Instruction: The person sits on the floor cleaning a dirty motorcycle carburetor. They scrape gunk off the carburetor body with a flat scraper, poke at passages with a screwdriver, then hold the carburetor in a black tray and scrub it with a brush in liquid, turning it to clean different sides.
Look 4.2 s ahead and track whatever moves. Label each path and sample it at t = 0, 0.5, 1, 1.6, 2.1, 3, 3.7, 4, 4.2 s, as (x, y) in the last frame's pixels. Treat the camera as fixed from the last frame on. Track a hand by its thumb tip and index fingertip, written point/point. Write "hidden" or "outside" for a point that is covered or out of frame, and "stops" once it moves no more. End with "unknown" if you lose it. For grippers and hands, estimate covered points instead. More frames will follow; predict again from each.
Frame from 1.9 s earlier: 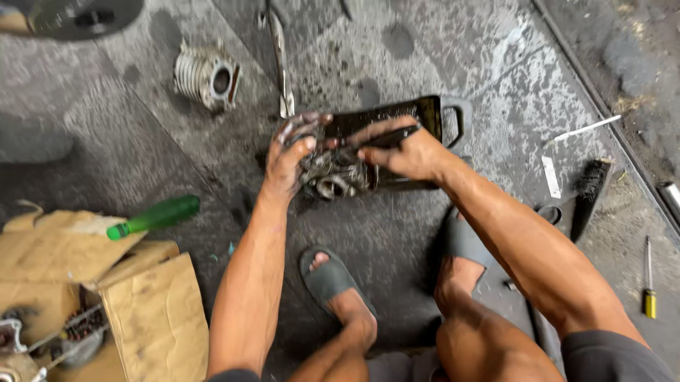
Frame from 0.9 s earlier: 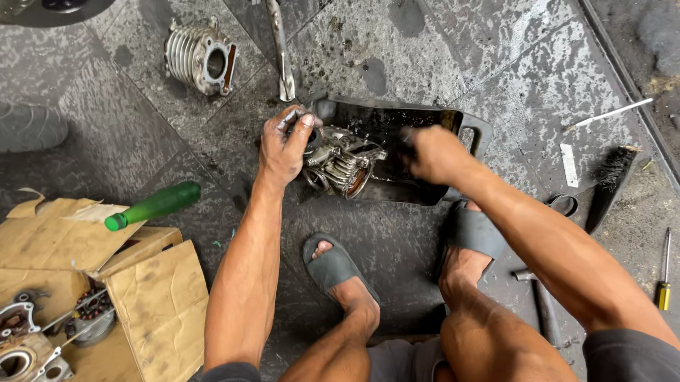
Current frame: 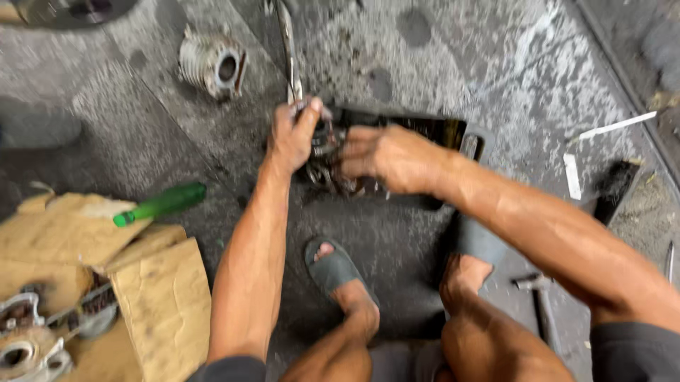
finned metal carburetor body: (335, 161) (341, 161) (340, 154) (343, 150) (346, 143) (355, 140) (359, 141) (360, 135) (361, 134)
black-handled brush: (367, 170) (404, 169) (373, 152) (386, 145) (379, 160) (372, 169) (371, 202) (395, 181) (396, 176)
left hand: (317, 102)/(323, 116) (289, 99)/(305, 114) (288, 109)/(307, 120) (290, 107)/(309, 113) (320, 116)/(319, 119) (312, 148)/(334, 161) (316, 137)/(325, 147) (328, 137)/(329, 145) (334, 136)/(326, 136)
right hand: (375, 167)/(343, 164) (409, 166)/(406, 151) (353, 146)/(354, 134) (363, 148)/(364, 142) (357, 162)/(351, 142) (362, 177)/(355, 158) (366, 192)/(360, 173) (377, 179)/(378, 163) (381, 170)/(383, 154)

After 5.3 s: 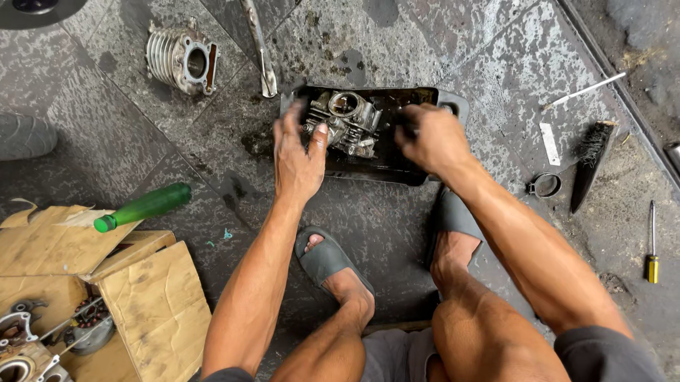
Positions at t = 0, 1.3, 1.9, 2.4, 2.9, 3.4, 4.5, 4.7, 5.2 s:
finned metal carburetor body: (342, 122) (335, 118) (340, 116) (339, 121) (341, 116) (348, 112) (370, 106) (373, 106) (377, 104)
black-handled brush: (406, 125) (398, 131) (397, 120) (399, 130) (406, 132) (405, 155) (397, 141) (408, 147) (388, 152)
left hand: (324, 125)/(300, 102) (329, 123)/(316, 120) (333, 124)/(318, 117) (332, 132)/(306, 123) (331, 118)/(308, 112) (338, 80)/(337, 100) (359, 73)/(359, 90) (361, 70)/(354, 85) (366, 53)/(366, 70)
right hand: (401, 139)/(401, 125) (382, 135)/(383, 122) (382, 125)/(381, 117) (392, 137)/(396, 126) (391, 136)/(392, 129) (414, 157)/(395, 130) (400, 155)/(392, 135) (414, 163)/(399, 137) (389, 154)/(368, 134)

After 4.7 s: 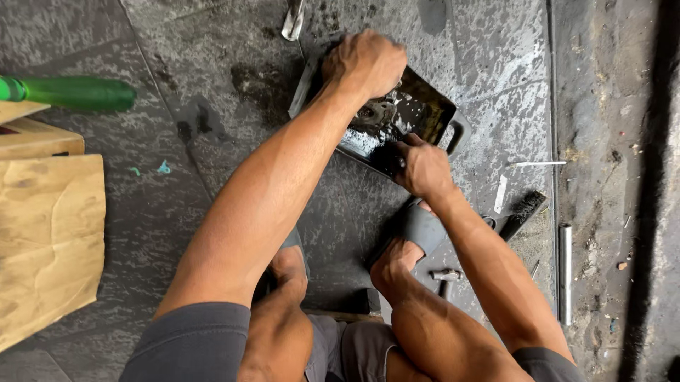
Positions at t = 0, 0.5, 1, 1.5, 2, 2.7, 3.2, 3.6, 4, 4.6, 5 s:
black-handled brush: (395, 154) (384, 152) (377, 159) (386, 148) (397, 163) (397, 150) (397, 153) (354, 149) (370, 149) (391, 154) (369, 152)
left hand: (378, 63)/(366, 73) (393, 50)/(387, 66) (384, 65)/(378, 77) (388, 62)/(375, 74) (392, 62)/(382, 74) (392, 62)/(382, 70) (398, 57)/(389, 67) (387, 54)/(376, 67) (386, 64)/(376, 75) (383, 68)/(373, 75) (361, 63)/(362, 73)
right hand: (394, 170)/(391, 141) (382, 153)/(374, 128) (376, 150)/(366, 125) (382, 154)/(380, 133) (397, 167)/(389, 149) (400, 163)/(396, 149) (387, 138)/(382, 129) (351, 151)/(346, 138) (363, 160)/(360, 144) (381, 154)/(382, 145) (366, 155)/(365, 141)

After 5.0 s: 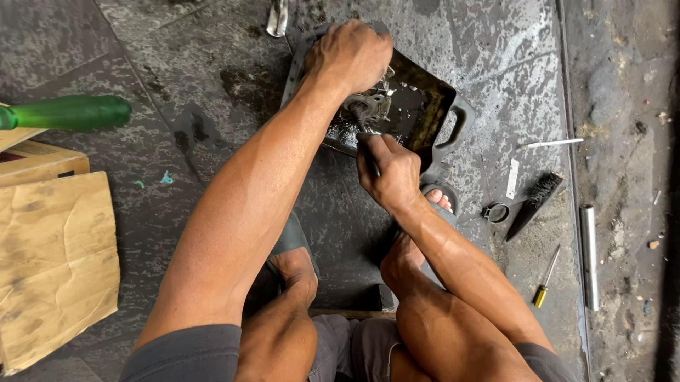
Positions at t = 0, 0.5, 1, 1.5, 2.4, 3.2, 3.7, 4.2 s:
finned metal carburetor body: (367, 98) (364, 95) (355, 94) (357, 87) (344, 92) (354, 86) (356, 82) (371, 84)
black-handled brush: (368, 146) (370, 149) (401, 142) (422, 111) (410, 86) (392, 135) (355, 63) (472, 122)
left hand: (356, 53)/(358, 64) (368, 57)/(359, 60) (352, 58)/(352, 63) (336, 50)/(336, 65) (312, 53)/(318, 71) (346, 38)/(341, 66) (320, 8)/(365, 40) (383, 67)/(363, 56)
right hand: (365, 150)/(363, 136) (363, 154)/(359, 143) (400, 144)/(399, 135) (402, 110)/(405, 104) (401, 83)/(396, 75) (397, 127)/(392, 120) (389, 109)/(381, 100) (444, 111)/(440, 107)

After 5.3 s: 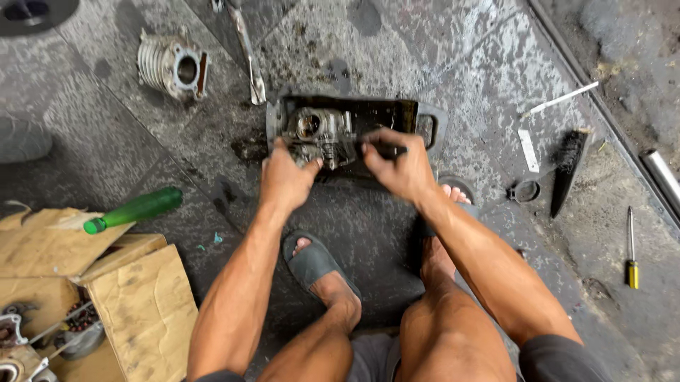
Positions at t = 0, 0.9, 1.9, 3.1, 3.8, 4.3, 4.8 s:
finned metal carburetor body: (321, 138) (337, 134) (339, 139) (350, 157) (335, 137) (331, 133) (333, 139)
black-handled brush: (374, 150) (382, 163) (397, 148) (343, 129) (395, 141) (353, 140) (356, 126)
left hand: (317, 161)/(287, 140) (337, 171)/(315, 150) (345, 182)/(316, 139) (367, 190)/(328, 142) (318, 155)/(305, 145) (324, 148)/(307, 138) (322, 149)/(305, 137)
right hand: (360, 152)/(359, 143) (377, 166)/(370, 154) (409, 159)/(402, 145) (340, 138)/(333, 126) (393, 146)/(396, 140) (347, 134)/(344, 122) (350, 128)/(344, 118)

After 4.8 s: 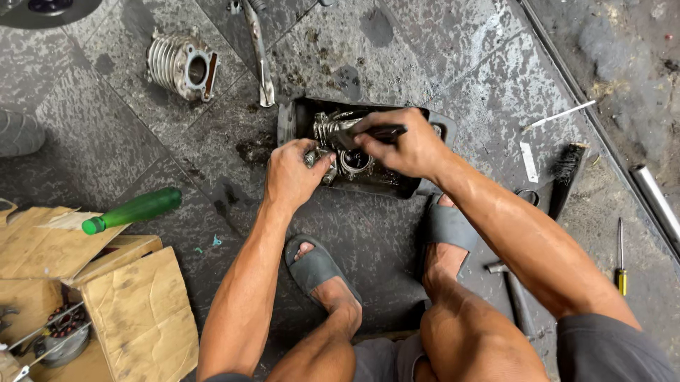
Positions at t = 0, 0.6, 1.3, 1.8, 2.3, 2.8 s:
finned metal carburetor body: (342, 145) (330, 141) (322, 145) (325, 142) (336, 138) (336, 137)
black-handled brush: (370, 134) (401, 124) (382, 130) (364, 124) (374, 134) (372, 168)
left hand: (332, 155)/(313, 143) (307, 156)/(294, 145) (314, 176)/(286, 142) (340, 179)/(289, 125) (347, 171)/(311, 108) (351, 171)/(311, 110)
right hand: (364, 136)/(358, 126) (387, 127)/(386, 121) (370, 133)/(367, 127) (356, 129)/(354, 127) (371, 138)/(373, 127) (369, 157)/(366, 151)

